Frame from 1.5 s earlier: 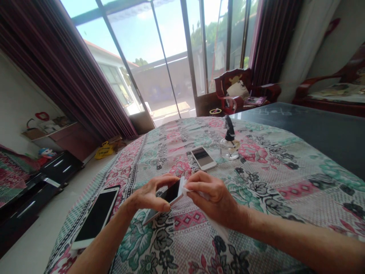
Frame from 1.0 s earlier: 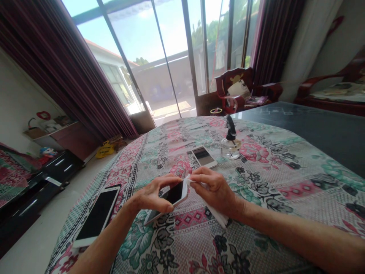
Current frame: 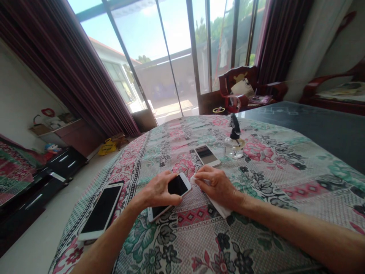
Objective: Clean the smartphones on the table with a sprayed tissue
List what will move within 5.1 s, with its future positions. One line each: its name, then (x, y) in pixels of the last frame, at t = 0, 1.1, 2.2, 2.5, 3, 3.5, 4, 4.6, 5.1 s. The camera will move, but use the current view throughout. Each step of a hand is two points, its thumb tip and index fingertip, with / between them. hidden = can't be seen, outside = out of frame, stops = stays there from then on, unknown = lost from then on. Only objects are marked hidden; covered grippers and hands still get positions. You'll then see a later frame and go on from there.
white smartphone: (171, 195) (159, 207) (161, 213) (168, 208) stops
white tissue: (218, 205) (208, 203) (216, 213) (210, 207) (207, 201) (207, 200) (187, 203) (183, 205) (177, 195)
left hand: (180, 199)/(180, 185) (169, 181)/(173, 177) (164, 188)/(173, 178) (169, 189)/(176, 184) (171, 179)/(175, 176) stops
right hand: (197, 178)/(192, 180) (188, 181)/(186, 182) (192, 188)/(193, 196) (189, 182)/(190, 188) (186, 178)/(184, 181) (186, 182)/(183, 185) (192, 205)/(187, 209) (188, 210)/(184, 216) (181, 199)/(178, 203)

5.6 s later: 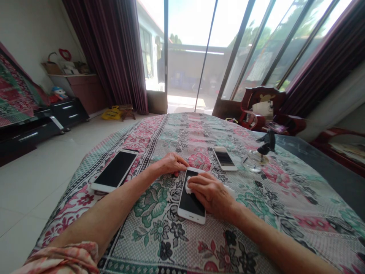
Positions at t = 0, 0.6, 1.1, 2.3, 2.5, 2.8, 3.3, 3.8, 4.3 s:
white tissue: (189, 186) (221, 201) (188, 175) (201, 217) (185, 215) (190, 212) (202, 187) (203, 188) (194, 181)
right hand: (193, 191)/(187, 193) (189, 212)/(185, 218) (192, 177)/(186, 178) (208, 225)/(198, 230) (192, 220)/(189, 227) (199, 220)/(191, 225) (207, 191)/(199, 194) (208, 193)/(200, 195) (198, 186)/(191, 187)

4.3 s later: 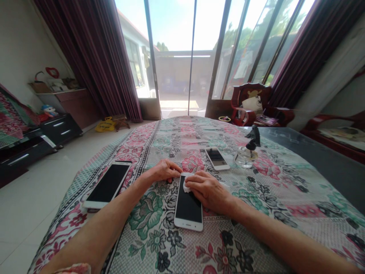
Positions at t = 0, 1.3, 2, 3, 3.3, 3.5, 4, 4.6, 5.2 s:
white smartphone: (189, 200) (189, 200) (189, 200) (189, 200) (189, 200) (189, 200) (189, 200) (188, 201) (193, 186)
white tissue: (187, 185) (184, 205) (178, 219) (205, 195) (206, 211) (206, 215) (210, 214) (232, 220) (232, 220)
left hand: (181, 176)/(183, 174) (181, 175)/(182, 175) (181, 176)/(182, 175) (180, 175)/(183, 175) (180, 175)/(183, 175) (180, 175)/(183, 174) (177, 183)/(183, 176) (176, 187)/(183, 181) (181, 178)/(186, 174)
right hand: (192, 190)/(185, 191) (191, 212)/(186, 216) (186, 227)/(175, 228) (212, 201)/(201, 200) (215, 213)/(203, 216) (216, 218)/(205, 223) (219, 210)/(210, 215) (213, 193)/(204, 190) (206, 179)/(198, 174)

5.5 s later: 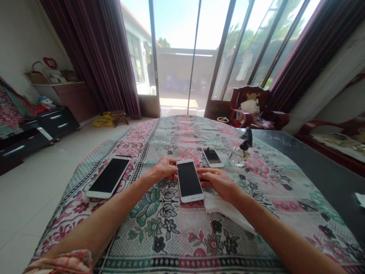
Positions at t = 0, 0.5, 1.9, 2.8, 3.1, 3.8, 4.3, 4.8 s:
white smartphone: (189, 180) (186, 177) (173, 176) (177, 171) (177, 172) (188, 165) (212, 154) (211, 155)
left hand: (178, 172)/(182, 168) (175, 161)/(173, 165) (164, 168)/(169, 172) (171, 166)/(169, 169) (172, 166)/(169, 170) (181, 160)/(178, 163) (202, 151)/(201, 155) (201, 153)/(202, 154)
right hand: (200, 175)/(193, 172) (195, 180)/(187, 170) (196, 172)/(192, 160) (189, 173)/(183, 164) (190, 174)/(183, 166) (198, 166)/(191, 156) (217, 154)/(213, 146) (216, 155)/(211, 148)

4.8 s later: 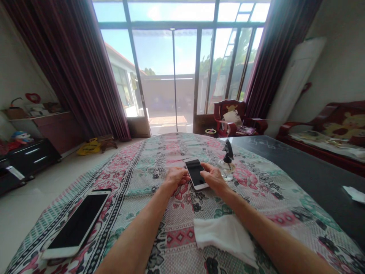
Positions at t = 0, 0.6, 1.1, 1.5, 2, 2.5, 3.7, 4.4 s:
white smartphone: (80, 221) (80, 221) (80, 221) (80, 221) (80, 221) (80, 221) (93, 215) (162, 210)
left hand: (188, 172)/(189, 174) (193, 176)/(195, 175) (193, 176)/(196, 176) (192, 176)/(196, 176) (190, 176)/(195, 173) (172, 186)/(176, 184) (97, 240)/(84, 214) (176, 234)/(157, 205)

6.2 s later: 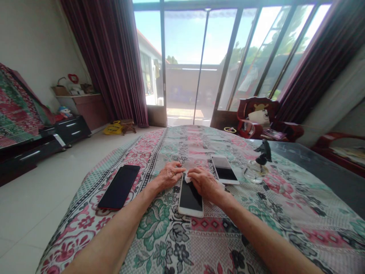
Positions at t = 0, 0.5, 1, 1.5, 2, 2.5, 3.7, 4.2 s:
white tissue: (188, 178) (185, 181) (182, 200) (179, 187) (181, 179) (179, 210) (200, 210) (201, 210)
right hand: (192, 178)/(186, 180) (189, 181)/(184, 183) (189, 197)/(183, 200) (185, 187)/(179, 189) (186, 179)/(181, 180) (188, 209)/(182, 212) (209, 209)/(202, 218) (209, 209)/(203, 218)

